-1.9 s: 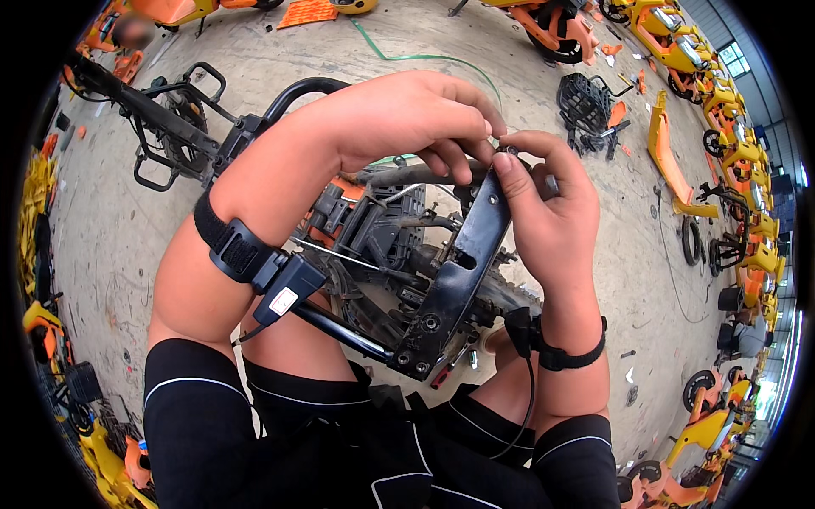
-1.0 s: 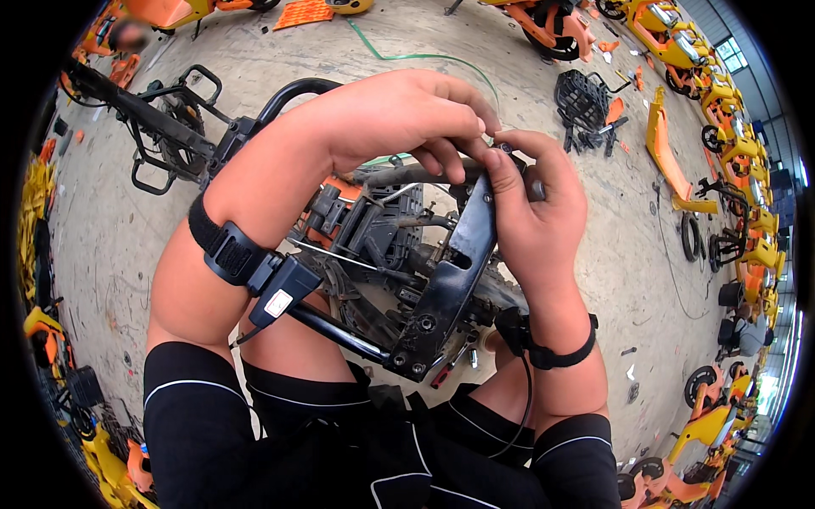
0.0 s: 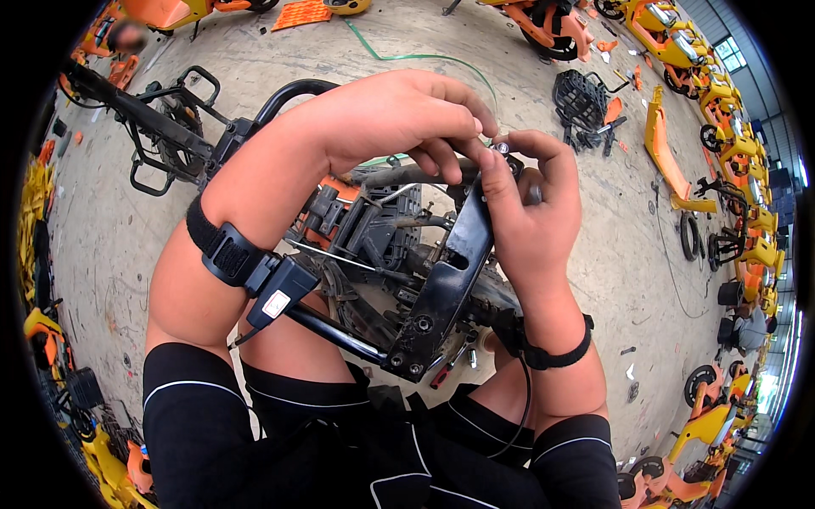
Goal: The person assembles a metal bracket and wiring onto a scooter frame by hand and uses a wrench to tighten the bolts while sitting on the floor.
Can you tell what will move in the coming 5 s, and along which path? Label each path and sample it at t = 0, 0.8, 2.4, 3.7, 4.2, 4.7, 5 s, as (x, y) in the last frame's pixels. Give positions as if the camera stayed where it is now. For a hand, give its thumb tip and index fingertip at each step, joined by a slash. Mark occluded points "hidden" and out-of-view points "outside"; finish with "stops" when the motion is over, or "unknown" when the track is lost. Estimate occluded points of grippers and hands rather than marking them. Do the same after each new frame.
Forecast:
dark metal hand tool: (534, 193) (537, 192) (595, 274) hidden hidden hidden hidden
left hand: (479, 127)/(487, 135) (477, 125)/(488, 133) (467, 119)/(476, 117) unknown
right hand: (487, 157)/(505, 146) (486, 158)/(503, 147) (541, 262)/(545, 253) (414, 351)/(416, 349) (405, 353)/(404, 350) (403, 348)/(401, 351) (394, 355)/(395, 357)

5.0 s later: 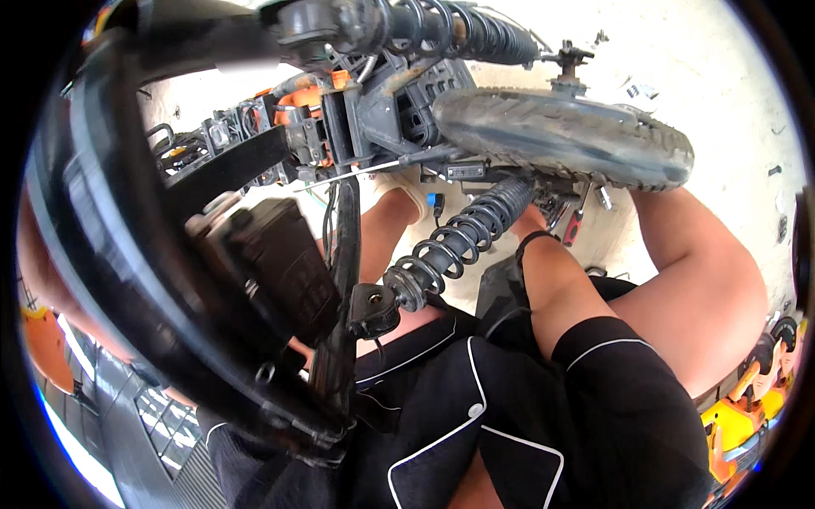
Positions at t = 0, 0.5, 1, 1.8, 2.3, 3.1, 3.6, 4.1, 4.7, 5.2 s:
black scooter frame: (334, 127) (334, 127) (334, 127) (264, 160) (268, 174) (285, 152) (271, 154) (282, 160) (330, 156) (302, 170)
dark metal hand tool: hidden hidden (672, 337) (505, 227) (553, 208) (650, 248) (657, 284) (689, 268) (707, 242) (682, 199)
right hand: (512, 213)/(515, 213) (529, 227)/(531, 220) (705, 286)/(704, 252) (469, 252)/(471, 221) (505, 225)/(529, 218) (605, 248)/(615, 238) (616, 290)/(632, 272) (655, 269)/(664, 256) (677, 238)/(682, 227) (637, 198)/(644, 179)

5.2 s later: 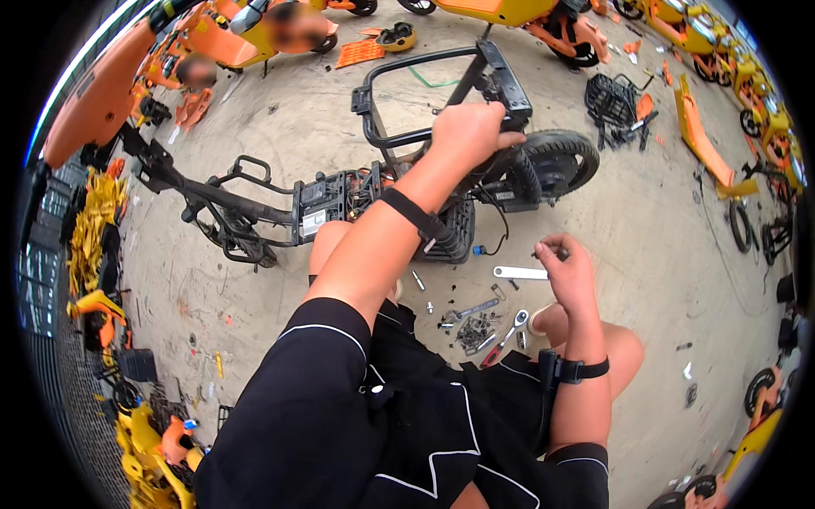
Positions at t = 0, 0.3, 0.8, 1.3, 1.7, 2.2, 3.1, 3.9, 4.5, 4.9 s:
black scooter frame: (388, 197) (385, 193) (385, 193) (363, 193) (359, 188) (360, 195) (406, 185) (391, 182) (402, 182) (405, 182)
dark metal hand tool: (560, 253) (558, 242) (563, 227) (548, 258) (524, 173) (464, 67) (395, 226) (470, 184) hidden hidden
left hand: (523, 143)/(489, 126) (485, 124)/(478, 111) (359, 123)/(353, 121) (379, 110)/(382, 110) (376, 117)/(380, 118) (371, 116)/(377, 115) (334, 142)/(343, 139) (340, 148)/(350, 144) (330, 132)/(343, 129) (340, 125)/(355, 127)
right hand: (539, 247)/(544, 247) (539, 240)/(542, 238) (543, 214)/(546, 215) (535, 214)/(540, 214) (505, 123)/(510, 114) (428, 72)/(436, 61) (394, 238)/(387, 241) (448, 192)/(436, 189) (406, 232)/(394, 234) (440, 223)/(429, 220)

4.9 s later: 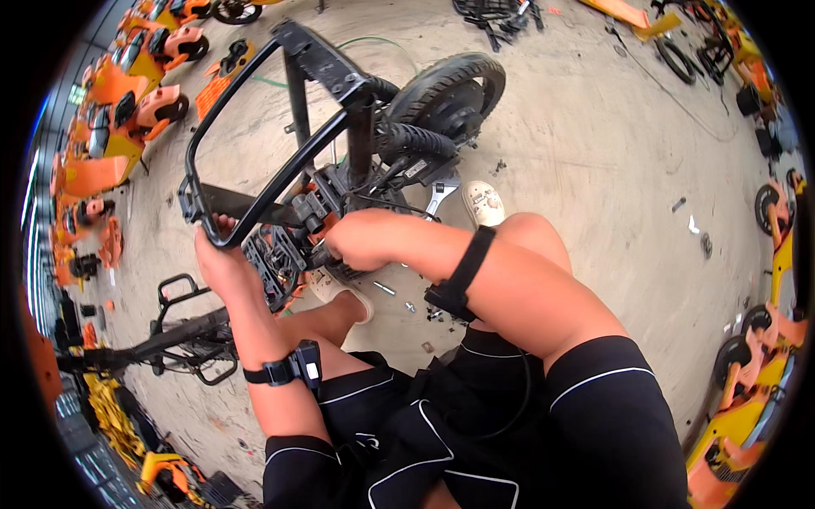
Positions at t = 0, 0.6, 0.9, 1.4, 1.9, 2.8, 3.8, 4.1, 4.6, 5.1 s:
black scooter frame: (303, 223) (274, 254) (274, 257) (261, 259) stops
dark metal hand tool: hidden hidden (310, 234) (198, 175) (201, 176) (201, 184) (196, 183) (197, 186) stops
left hand: (197, 228)/(214, 215) (211, 203)/(218, 186) (228, 188)/(228, 175) (236, 211)/(228, 187) (226, 206)/(223, 186) (222, 210)/(220, 202) (208, 201)/(192, 197) (206, 195)/(200, 190) stops
right hand: (357, 255)/(346, 255) (363, 247)/(358, 237) (290, 229)/(271, 216) (192, 191)/(183, 178) (193, 189)/(186, 175) (186, 197)/(186, 183) (185, 203)/(183, 184) (181, 201)/(179, 181) (190, 199)/(189, 184) (188, 199)/(185, 190)

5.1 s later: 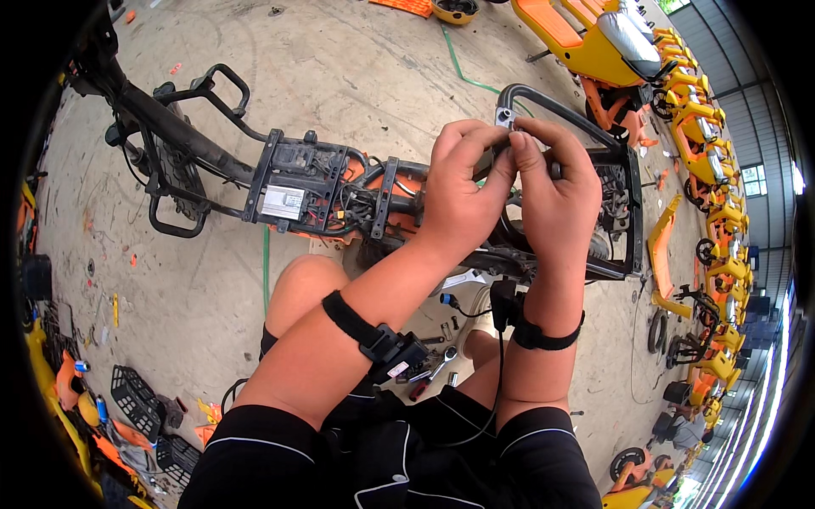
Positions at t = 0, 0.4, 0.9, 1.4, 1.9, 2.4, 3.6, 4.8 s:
dark metal hand tool: (555, 171) (558, 172) (556, 172) (558, 175) (557, 177) (559, 176) (552, 175) (514, 364)
left hand: (513, 155)/(507, 136) (514, 155)/(508, 137) (514, 153)/(507, 136) (514, 155)/(509, 138) (515, 156)/(509, 139) (514, 155)/(509, 134) (514, 153)/(507, 135) (515, 136)/(512, 118)
right hand: (519, 139)/(523, 128) (521, 144)/(522, 128) (519, 143)/(521, 126) (524, 143)/(517, 125) (525, 147)/(520, 129) (512, 143)/(522, 130) (514, 134)/(524, 122) (486, 376)/(465, 372)

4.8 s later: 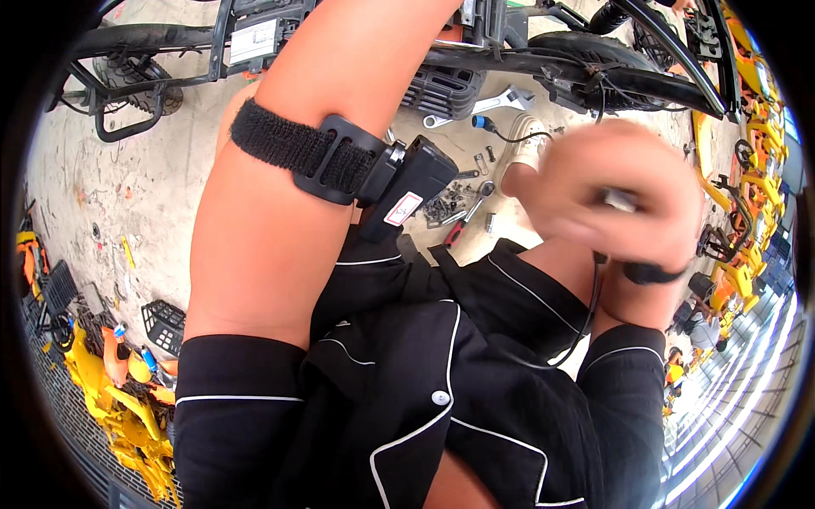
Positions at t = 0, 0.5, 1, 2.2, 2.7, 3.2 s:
right hand: (571, 216)/(535, 206) (464, 152)/(457, 149) (452, 139)/(443, 132) (555, 151)/(534, 140) (545, 138)/(526, 130) (532, 134)/(516, 128)

